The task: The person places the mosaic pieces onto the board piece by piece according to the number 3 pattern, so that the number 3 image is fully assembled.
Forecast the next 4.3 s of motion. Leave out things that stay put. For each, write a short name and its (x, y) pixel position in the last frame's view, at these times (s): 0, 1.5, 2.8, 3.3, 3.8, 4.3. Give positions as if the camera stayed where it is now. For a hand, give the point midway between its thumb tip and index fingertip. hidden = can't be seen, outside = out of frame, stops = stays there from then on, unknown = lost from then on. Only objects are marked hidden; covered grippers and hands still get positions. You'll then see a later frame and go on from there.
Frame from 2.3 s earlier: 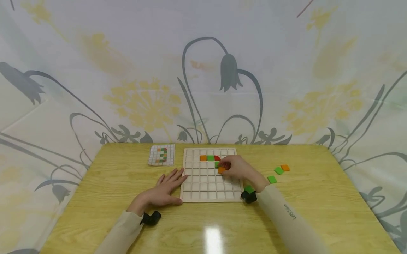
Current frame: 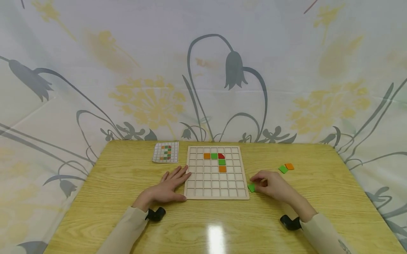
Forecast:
green square tile: (252, 188) (256, 182) (228, 172) (223, 170) (216, 169) (216, 169)
right hand: (254, 184) (255, 181) (229, 172) (223, 169) (218, 169) (217, 169)

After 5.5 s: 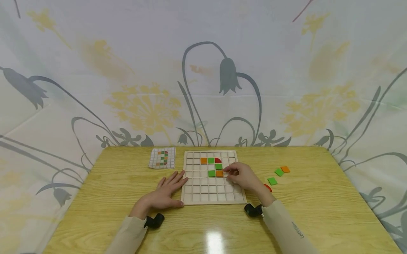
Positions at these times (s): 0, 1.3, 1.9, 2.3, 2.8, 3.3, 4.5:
green square tile: (279, 172) (279, 172) (279, 172) (281, 173) (282, 173) (279, 174) (243, 176)
right hand: (226, 174) (267, 175) (278, 172) (280, 173) (281, 173) (278, 173) (242, 175)

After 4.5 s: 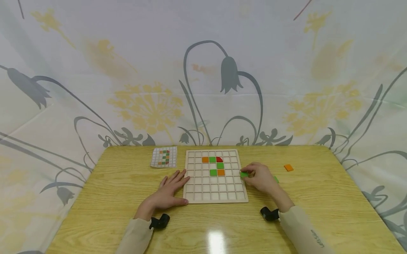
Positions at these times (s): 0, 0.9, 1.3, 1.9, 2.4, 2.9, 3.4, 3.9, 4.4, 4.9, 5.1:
green square tile: (244, 175) (223, 179) stops
right hand: (244, 174) (221, 178) (221, 178) (222, 177) (223, 177) (223, 178) (225, 176) (243, 173) (264, 179) (268, 180) (268, 181)

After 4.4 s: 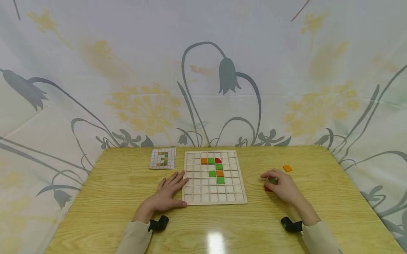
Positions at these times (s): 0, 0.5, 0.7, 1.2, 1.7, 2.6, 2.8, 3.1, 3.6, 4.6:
red quarter-circle tile: (267, 188) (267, 188) (267, 188) (267, 188) (267, 187) (267, 185) (265, 184) (253, 183) (232, 186) (224, 187)
right hand: (263, 180) (267, 181) (267, 181) (268, 180) (267, 184) (265, 185) (262, 184) (250, 184) (230, 188) (222, 188)

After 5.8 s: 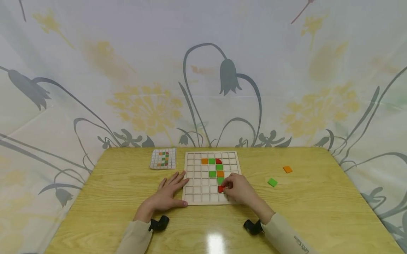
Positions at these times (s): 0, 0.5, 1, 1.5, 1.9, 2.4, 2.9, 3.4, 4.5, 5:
green square tile: (272, 183) (272, 183) (272, 183) (272, 183) (272, 183) (272, 183) (272, 182) (257, 181) (218, 188) (215, 190)
right hand: (225, 189) (225, 189) (233, 183) (260, 177) (273, 179) (273, 184) (272, 182) (257, 180) (219, 187) (216, 191)

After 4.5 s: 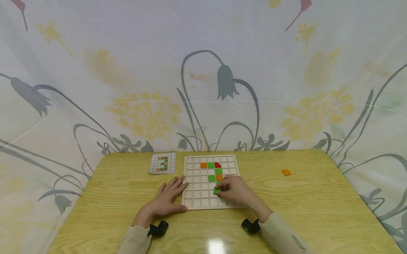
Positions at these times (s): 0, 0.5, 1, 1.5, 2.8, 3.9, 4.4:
right hand: (218, 191) (215, 194) (214, 195) (215, 193) (273, 172) (297, 170) (288, 171)

